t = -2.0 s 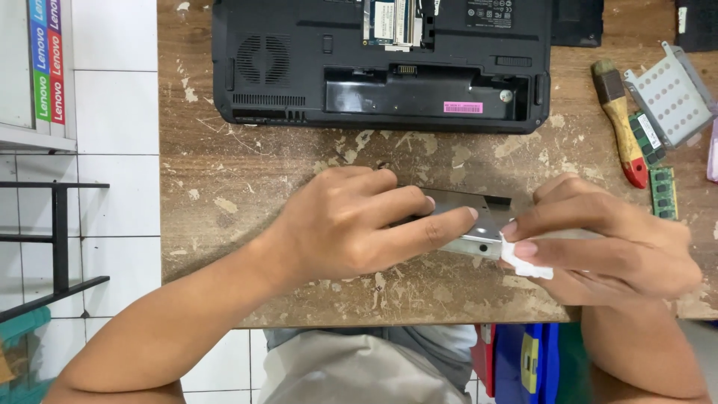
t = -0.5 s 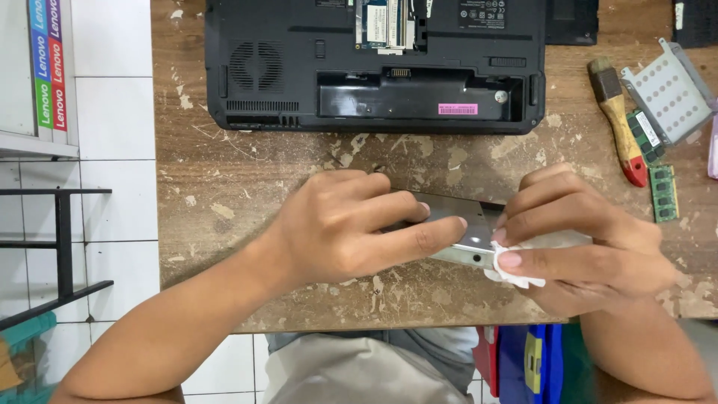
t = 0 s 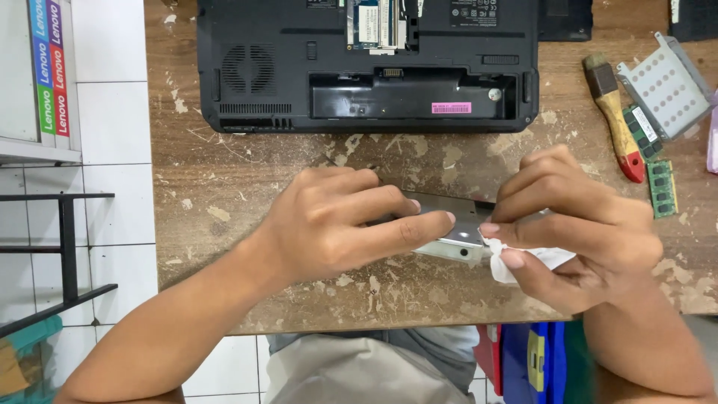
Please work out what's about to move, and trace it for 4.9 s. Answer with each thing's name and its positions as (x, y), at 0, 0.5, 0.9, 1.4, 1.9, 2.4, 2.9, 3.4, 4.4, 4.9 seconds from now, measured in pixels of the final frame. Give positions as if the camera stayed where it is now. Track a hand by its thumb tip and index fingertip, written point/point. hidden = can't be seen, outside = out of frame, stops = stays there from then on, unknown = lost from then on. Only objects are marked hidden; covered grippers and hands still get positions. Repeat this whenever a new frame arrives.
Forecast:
silver laptop optical drive: (440, 227) (428, 220) (411, 162) (407, 228) (407, 234) (407, 235) (408, 244) (406, 243) (399, 251) (399, 247)
crumpled white tissue: (521, 259) (528, 241) (532, 177) (519, 209) (463, 207) (458, 212) (457, 218) (435, 208) (356, 215) (358, 234)
left hand: (432, 221)/(445, 218) (419, 225)/(432, 208) (412, 177)/(387, 119) (414, 208)/(411, 171) (411, 215)/(409, 180) (409, 220)/(411, 177) (400, 244)/(414, 186) (338, 238)/(393, 186) (348, 244)/(363, 209) (342, 239)/(387, 175)
right hand: (501, 248)/(489, 235) (507, 233)/(502, 224) (517, 152)/(521, 158) (498, 201)/(506, 195) (451, 218)/(447, 205) (449, 220)/(447, 214) (454, 225)/(455, 225) (439, 217)/(440, 215) (368, 211)/(360, 207) (372, 261)/(361, 259)

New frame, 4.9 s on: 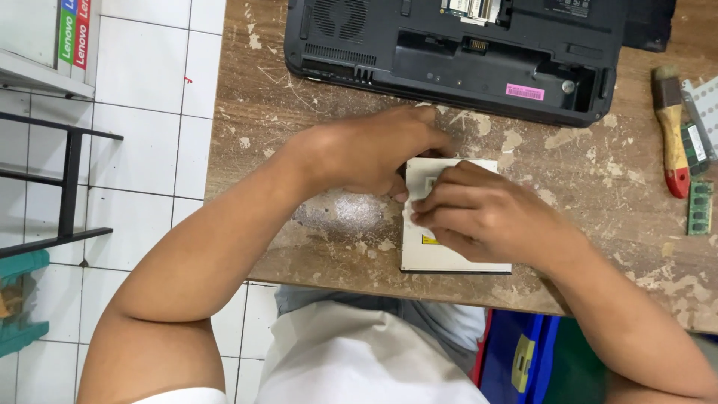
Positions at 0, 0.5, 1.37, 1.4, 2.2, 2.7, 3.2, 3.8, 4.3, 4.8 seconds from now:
crumpled white tissue: (416, 200) (405, 264) (501, 269) (505, 269) (440, 258) (426, 245) (437, 174) (471, 173) (501, 215) (532, 271)
left hand: (399, 202)/(455, 146) (421, 209)/(451, 160) (416, 200)/(445, 171) (416, 200)/(446, 171) (419, 203)/(448, 169) (420, 199)/(453, 164) (422, 162)/(440, 174) (414, 160)/(451, 163) stops
right hand: (426, 228)/(416, 224) (419, 282)/(416, 273) (516, 279)/(506, 279) (518, 279)/(505, 278) (459, 268)/(448, 265) (453, 252)/(432, 259) (448, 184)/(440, 177) (477, 194)/(465, 194) (496, 227)/(487, 219) (510, 264)/(508, 267)

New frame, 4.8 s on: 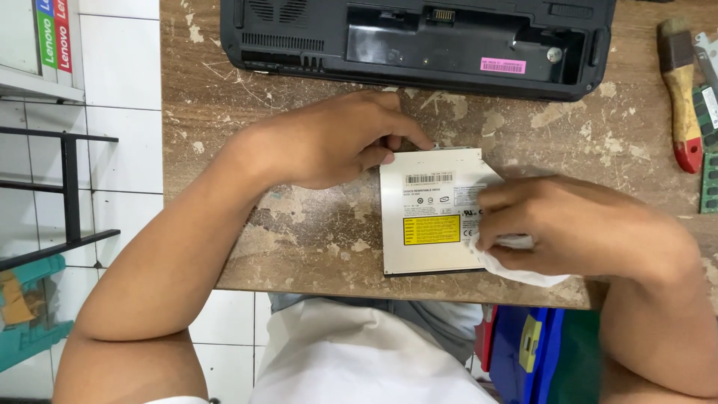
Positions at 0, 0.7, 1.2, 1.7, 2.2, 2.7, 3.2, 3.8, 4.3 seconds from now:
silver laptop optical drive: (442, 211) (442, 212) (442, 212) (442, 212) (453, 213) (479, 227) (486, 246) (471, 225) (476, 233)
crumpled white tissue: (518, 264) (506, 151) (509, 218) (527, 222) (533, 224) (521, 227) (510, 261) (528, 316) (494, 200)
left hand: (385, 156)/(428, 150) (384, 152)/(426, 150) (386, 151)/(429, 149) (371, 195)/(432, 140) (388, 191)/(434, 149) (435, 191)/(465, 155) (448, 228)/(464, 167) (465, 166)/(478, 150) (463, 163)/(493, 147)
right hand: (495, 257)/(493, 260) (498, 149)/(506, 142) (505, 225)/(489, 223) (505, 211)/(469, 175) (510, 205)/(506, 199) (502, 222)/(496, 219) (511, 261)/(513, 261) (530, 307)/(521, 319) (508, 195)/(484, 191)

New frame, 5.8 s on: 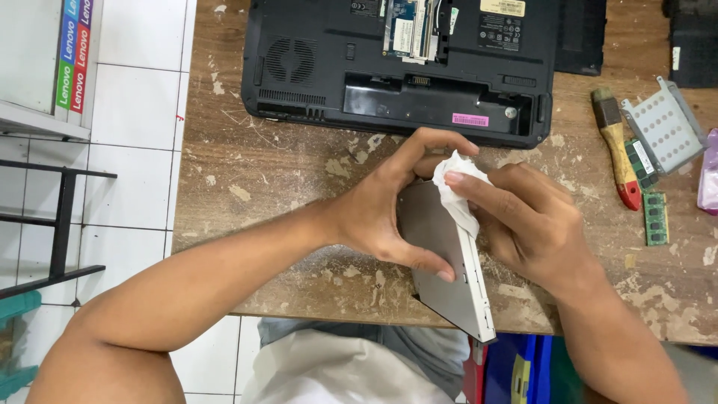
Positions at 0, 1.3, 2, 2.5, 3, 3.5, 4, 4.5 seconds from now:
silver laptop optical drive: (451, 256) (443, 251) (447, 256) (445, 260) (442, 248) (453, 250) (460, 212) (447, 203)
crumpled white tissue: (459, 189) (474, 265) (460, 177) (465, 241) (479, 311) (556, 254) (539, 187) (546, 190)
left hand: (447, 279)/(472, 153) (442, 267)/(467, 177) (443, 280)/(467, 148) (445, 270)/(469, 153) (443, 276)/(469, 154) (440, 260)/(468, 172) (450, 215)/(449, 118) (448, 218)/(426, 177)
right hand: (486, 189)/(457, 180) (473, 289)/(458, 271) (479, 198)/(457, 179) (489, 242)/(453, 256) (511, 320)/(472, 343) (600, 269)/(553, 277) (533, 210)/(536, 199) (553, 220)/(562, 173)

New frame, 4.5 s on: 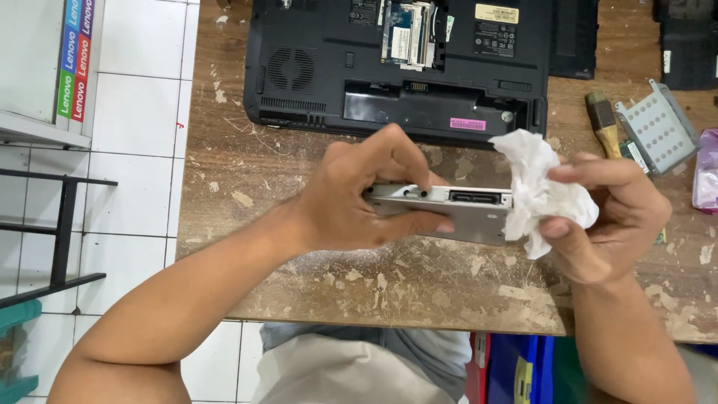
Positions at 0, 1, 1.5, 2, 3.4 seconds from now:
silver laptop optical drive: (443, 209) (451, 235) (451, 245) (451, 242) (446, 236)
crumpled white tissue: (541, 194) (511, 255) (520, 262) (525, 256) (506, 222)
left hand: (444, 223)/(423, 183) (457, 259)/(468, 195) (460, 264)/(484, 250) (463, 263)/(494, 238) (460, 253)/(442, 237)
right hand: (548, 223)/(556, 177) (499, 257)/(497, 246) (504, 263)/(497, 256) (508, 241)/(521, 234) (490, 257)/(496, 230)

